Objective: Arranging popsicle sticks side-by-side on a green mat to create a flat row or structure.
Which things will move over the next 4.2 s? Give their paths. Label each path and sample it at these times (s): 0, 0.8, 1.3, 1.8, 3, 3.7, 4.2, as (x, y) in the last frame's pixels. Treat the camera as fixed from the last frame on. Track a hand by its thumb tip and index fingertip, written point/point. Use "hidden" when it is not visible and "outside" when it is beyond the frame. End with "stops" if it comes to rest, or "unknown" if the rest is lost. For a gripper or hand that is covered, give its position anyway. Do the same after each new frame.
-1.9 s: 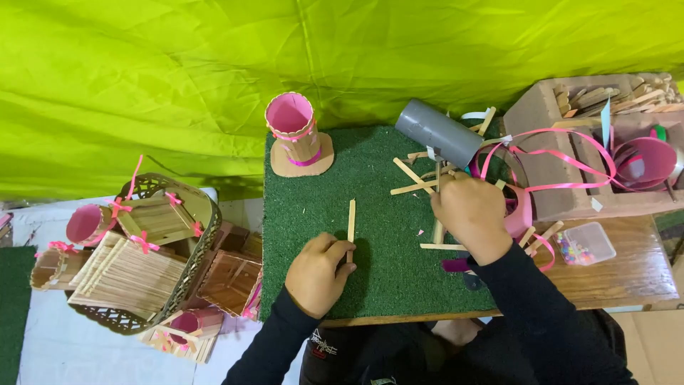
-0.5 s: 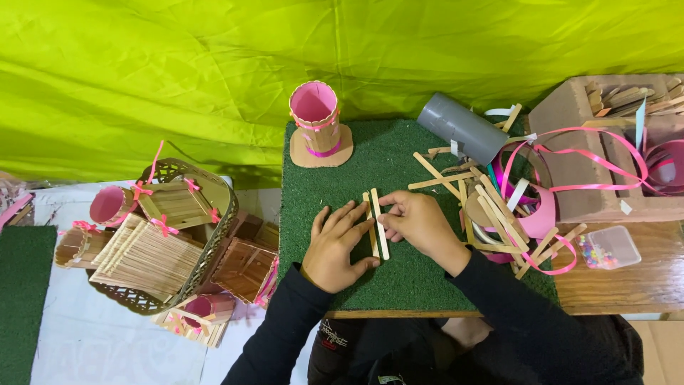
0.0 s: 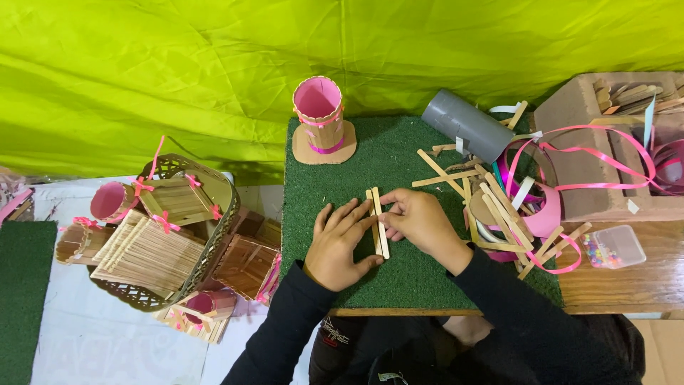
wooden popsicle stick: hidden hidden hidden hidden (500, 197) (387, 224) (387, 224)
right hand: (385, 218)/(383, 203) (383, 219)/(386, 219) (394, 237)/(388, 229) (395, 249)/(391, 240) (499, 174)/(497, 162) (386, 192)/(384, 186) (385, 194)/(382, 189)

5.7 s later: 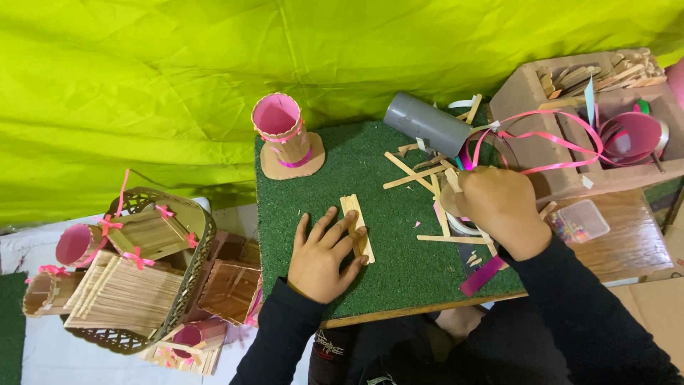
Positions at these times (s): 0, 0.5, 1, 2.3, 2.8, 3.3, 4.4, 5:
wooden popsicle stick: hidden (456, 180) (462, 191) (366, 227) stops
wooden popsicle stick: hidden hidden hidden hidden hidden (457, 190) (375, 219) (436, 176)
right hand: (462, 197)/(469, 196) (466, 188)/(472, 186) (463, 173)/(464, 148) (367, 217)/(362, 195) (369, 216)/(366, 195) (459, 210)/(467, 200) (388, 232)/(376, 204) (447, 201)/(437, 166)

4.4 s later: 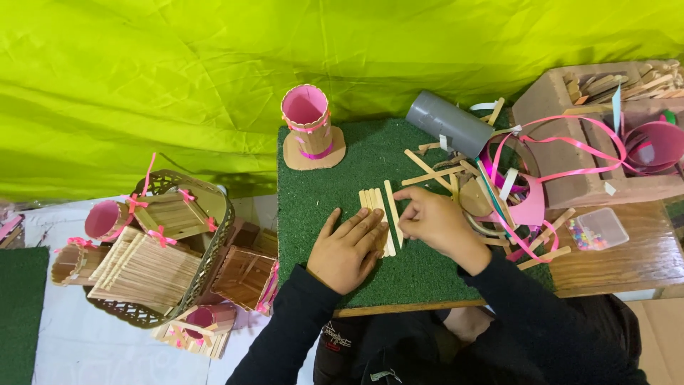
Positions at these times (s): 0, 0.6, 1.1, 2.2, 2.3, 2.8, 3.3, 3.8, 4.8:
wooden popsicle stick: (393, 214) (458, 175) (506, 159) hidden hidden hidden hidden hidden hidden
wooden popsicle stick: (432, 175) (432, 175) (434, 178) (392, 217) stops
right hand: (406, 227)/(395, 199) (468, 199)/(459, 165) (464, 176)/(463, 179) (400, 223)/(394, 203) (400, 223)/(394, 204) (398, 225)/(393, 204) (396, 227)/(392, 205) (395, 228)/(393, 223) (486, 183)/(486, 176)

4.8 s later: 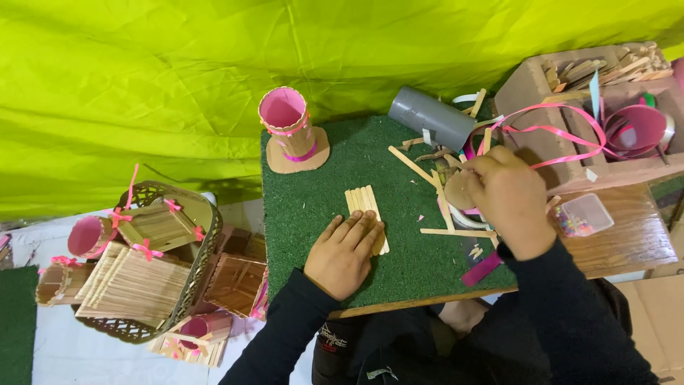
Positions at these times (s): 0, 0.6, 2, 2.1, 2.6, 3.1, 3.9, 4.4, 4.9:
darker wooden popsicle stick: hidden (472, 152) (497, 175) (513, 165) (420, 216) (385, 216) stops
right hand: (471, 176)/(471, 169) (472, 149)/(473, 147) (485, 197)/(495, 154) (491, 201)/(507, 149) (420, 208)/(410, 189) (383, 208)/(380, 178) (385, 207)/(380, 180) (395, 226)/(391, 210) (393, 227)/(388, 210)

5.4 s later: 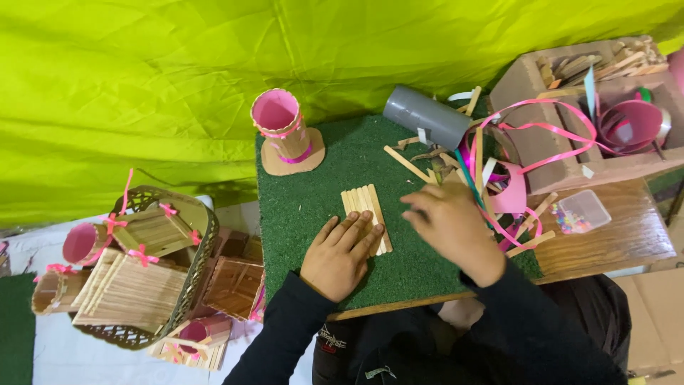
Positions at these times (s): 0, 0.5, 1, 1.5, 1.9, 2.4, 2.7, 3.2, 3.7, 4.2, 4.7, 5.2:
wooden popsicle stick: hidden hidden hidden (499, 200) (499, 198) (508, 179) (506, 191) stops
wooden popsicle stick: (410, 167) (410, 167) (410, 167) (410, 167) (410, 167) (410, 167) (407, 170) (428, 160) (391, 207) (388, 215) stops
left hand: (365, 252)/(383, 223) (366, 259)/(381, 222) (365, 256)/(373, 219) (367, 249)/(374, 219) (359, 247)/(361, 224) (353, 244)/(356, 229) (351, 239)/(359, 229) (349, 238)/(356, 227) stops
right hand: (409, 213)/(401, 202) (498, 196)/(501, 190) (498, 205)/(507, 209) (505, 206)/(509, 209) (524, 224)/(523, 217) (484, 193)/(490, 186) (420, 167)/(423, 176) (429, 166)/(431, 160) (399, 221)/(394, 195) (397, 225)/(391, 204) stops

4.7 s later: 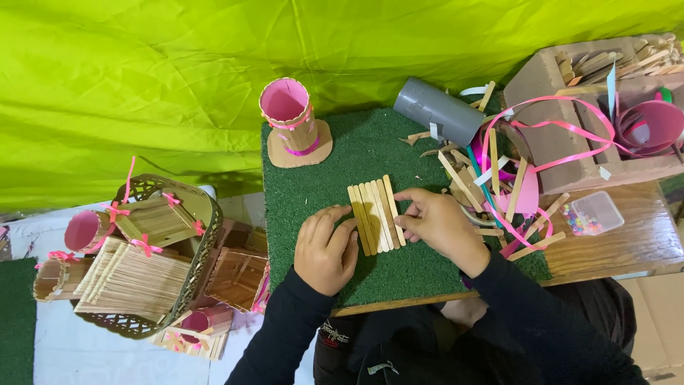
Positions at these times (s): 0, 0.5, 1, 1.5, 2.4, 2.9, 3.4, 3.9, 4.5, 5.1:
small bunch of popsicle sticks: hidden hidden hidden hidden hidden hidden (587, 60) (607, 53) (560, 149) (520, 171)
right hand: (401, 222)/(397, 200) (401, 222)/(395, 201) (400, 223)/(397, 201) (398, 223)/(392, 206) (429, 212)/(419, 193) (641, 46)/(635, 29) (611, 69)/(598, 46) (642, 41)/(648, 26) (586, 186)/(596, 186) (523, 197)/(532, 196)

